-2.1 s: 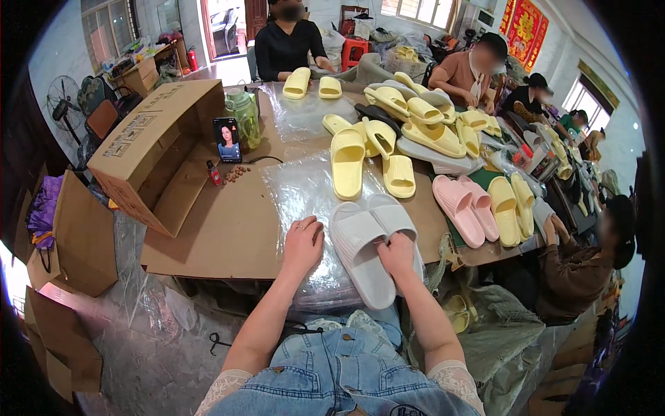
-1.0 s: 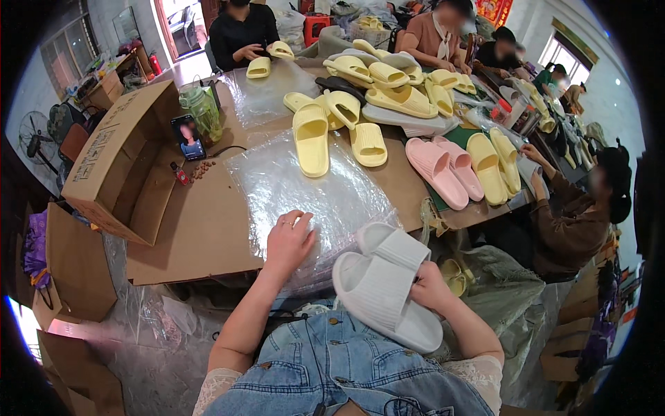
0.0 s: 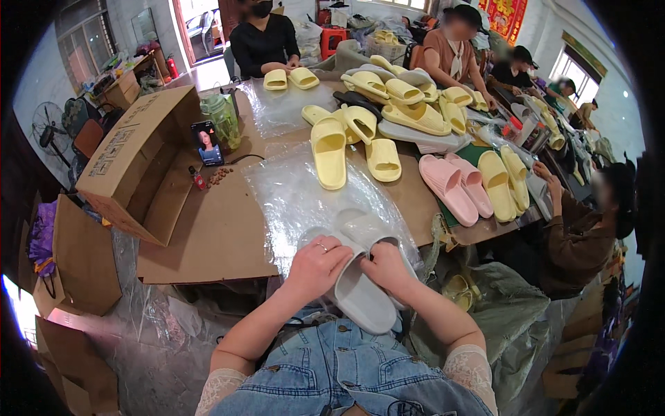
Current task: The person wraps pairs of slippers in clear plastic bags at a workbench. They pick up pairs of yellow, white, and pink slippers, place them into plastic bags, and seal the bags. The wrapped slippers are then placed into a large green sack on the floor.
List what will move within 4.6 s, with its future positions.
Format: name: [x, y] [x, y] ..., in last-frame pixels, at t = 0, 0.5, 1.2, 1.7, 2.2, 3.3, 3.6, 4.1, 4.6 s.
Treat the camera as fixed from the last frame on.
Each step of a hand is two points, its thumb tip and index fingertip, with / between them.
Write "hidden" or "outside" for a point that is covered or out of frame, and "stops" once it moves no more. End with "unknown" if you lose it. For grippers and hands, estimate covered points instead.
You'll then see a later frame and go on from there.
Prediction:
pair of light grey slippers: [359, 268] [354, 219] [345, 214] stops
clear plastic bag: [322, 218] [339, 229] [335, 221] [342, 232] [344, 230] [339, 220] stops
left hand: [348, 259]/[348, 253] [372, 319]/[383, 311] [344, 284]/[342, 261] [284, 289]/[312, 270] [302, 300]/[305, 295] [298, 254]/[292, 260] [303, 252]/[296, 241] [345, 266]/[342, 235] [319, 258]/[314, 237]
right hand: [358, 262]/[371, 260] [358, 224]/[371, 230] [341, 226]/[353, 210] [434, 276]/[432, 263] [413, 275]/[412, 270] [341, 267]/[346, 237] [365, 255]/[371, 231] stops

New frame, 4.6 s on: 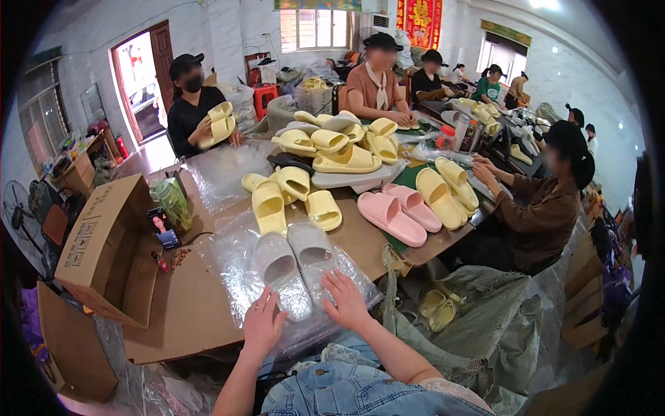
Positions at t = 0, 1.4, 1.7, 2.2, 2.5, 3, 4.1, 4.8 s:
pair of light grey slippers: [298, 268] [296, 268] [301, 278] [315, 278] [372, 272] [480, 259] hidden hidden
clear plastic bag: [296, 272] [295, 276] [301, 282] [316, 283] [369, 276] [481, 255] hidden hidden
pair of pink slippers: [399, 213] [399, 213] [399, 213] [399, 213] [399, 213] [399, 213] [398, 213] [365, 239]
left hand: [286, 314]/[276, 296] [280, 294]/[270, 284] [275, 289]/[264, 283] [271, 292]/[263, 283] [269, 291]/[261, 281] [272, 291]/[263, 281] [279, 297]/[265, 283] [291, 304]/[277, 286]
right hand: [325, 300]/[325, 279] [298, 263]/[309, 262] [309, 272]/[319, 272] [320, 278]/[329, 278] [384, 273]/[387, 271] [485, 252]/[481, 253] [396, 211]/[408, 203] [361, 233]/[369, 232]

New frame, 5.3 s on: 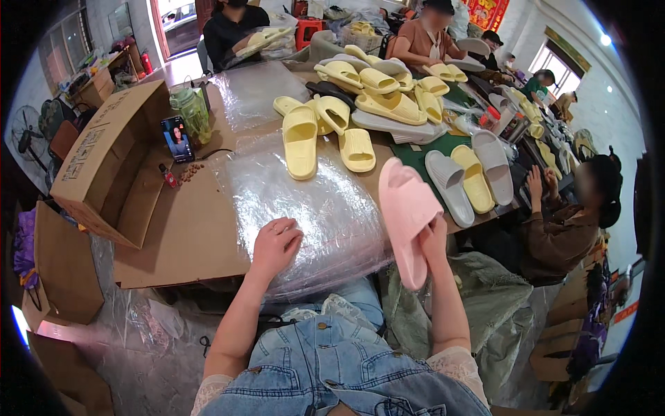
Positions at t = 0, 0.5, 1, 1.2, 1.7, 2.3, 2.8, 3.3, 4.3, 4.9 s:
pair of pink slippers: [409, 216] [355, 273] [309, 253] [326, 243] [344, 247] [315, 236] [305, 234] [313, 192] stops
clear plastic bag: [306, 218] [300, 205] [287, 208] [299, 214] [311, 201] [310, 198] [302, 215] [309, 207] [310, 216] [313, 218]
left hand: [299, 239]/[300, 233] [298, 245]/[298, 240] [315, 268]/[318, 262] [319, 301]/[329, 291] [307, 251]/[311, 242] [309, 254]/[312, 244] [341, 271]/[348, 260] [330, 271]/[340, 259] [267, 285]/[291, 269] [271, 276]/[268, 273]
right hand: [414, 218]/[411, 214] [358, 276]/[360, 269] [316, 258]/[322, 256] [340, 267]/[343, 256] [347, 253]/[353, 252] [318, 246]/[324, 239] [309, 243]/[315, 235] [309, 204]/[319, 189] [380, 260]/[371, 247] [381, 246]/[378, 247]

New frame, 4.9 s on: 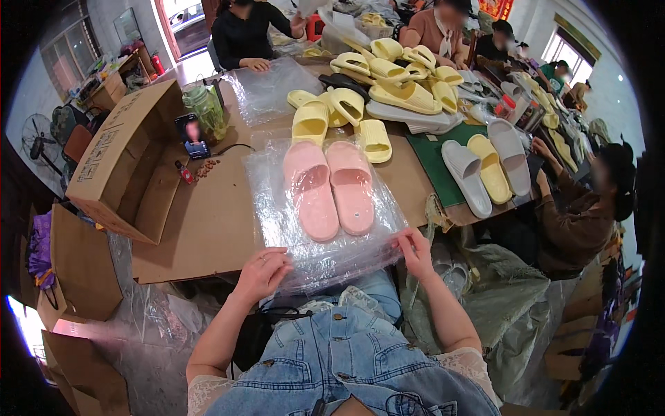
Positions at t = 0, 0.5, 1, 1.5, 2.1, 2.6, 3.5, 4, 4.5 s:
clear plastic bag: [330, 210] [334, 202] [329, 201] [333, 200] [332, 199] [330, 198] [331, 196] stops
left hand: [289, 268]/[286, 266] [287, 224]/[283, 240] [288, 224]/[281, 238] [292, 224]/[284, 237] [292, 224]/[283, 237] [298, 225]/[286, 225] [323, 257]/[302, 217] stops
right hand: [399, 238]/[397, 239] [394, 204]/[396, 204] [322, 254]/[321, 227] [370, 224]/[383, 202] [313, 253]/[318, 222] [357, 224]/[367, 202] [355, 225]/[367, 203] [323, 192]/[340, 181] [327, 179]/[338, 178]

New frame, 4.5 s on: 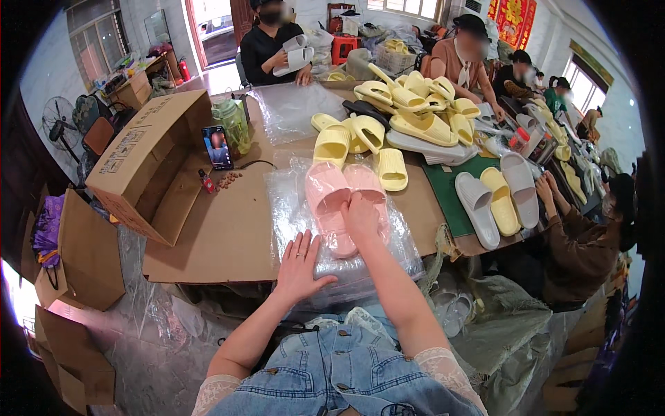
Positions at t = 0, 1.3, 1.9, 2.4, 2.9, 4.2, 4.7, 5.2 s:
pair of pink slippers: [347, 207] [402, 265] [472, 320] [462, 301] stops
clear plastic bag: [346, 215] [401, 267] [473, 315] [462, 301] stops
light grey slipper: [477, 209] [477, 209] [477, 209] [477, 209] [472, 204] [425, 218] stops
light grey slipper: [519, 189] [519, 189] [519, 189] [519, 189] [519, 189] [480, 194] [474, 198] [461, 193]
right hand: [344, 203]/[353, 203] [411, 274]/[414, 268] [474, 322]/[474, 322] [477, 258]/[479, 255] [466, 201]/[473, 200] [451, 217]/[471, 220] [457, 198]/[465, 204] [431, 200]/[440, 197]

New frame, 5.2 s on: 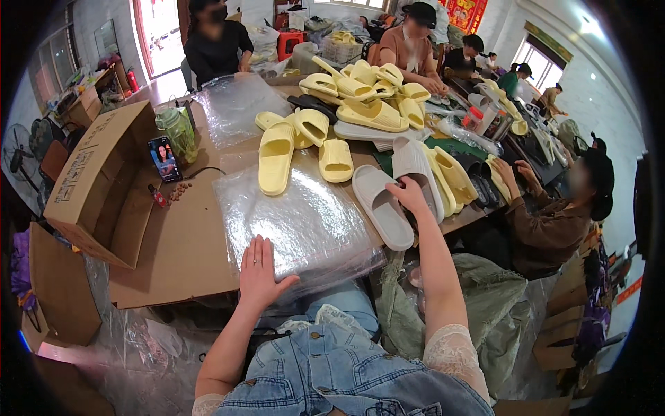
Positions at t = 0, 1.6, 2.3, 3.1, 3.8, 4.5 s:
light grey slipper: [381, 206] [280, 222] [311, 221] [369, 230] [371, 255] [363, 311]
light grey slipper: [417, 177] [329, 210] [347, 215] [382, 226] [391, 243] [361, 261]
clear plastic bag: [299, 227] [299, 227] [299, 227] [299, 227] [286, 235] [289, 229]
left hand: [295, 278]/[265, 240] [298, 278]/[262, 241] [300, 278]/[272, 242] [267, 264]/[265, 248] [267, 254]/[265, 247] [300, 236]/[299, 232]
right hand: [387, 187]/[396, 183] [303, 211]/[315, 203] [327, 202]/[340, 211] [378, 217]/[374, 224] [386, 245]/[382, 247] [371, 286]/[360, 274]

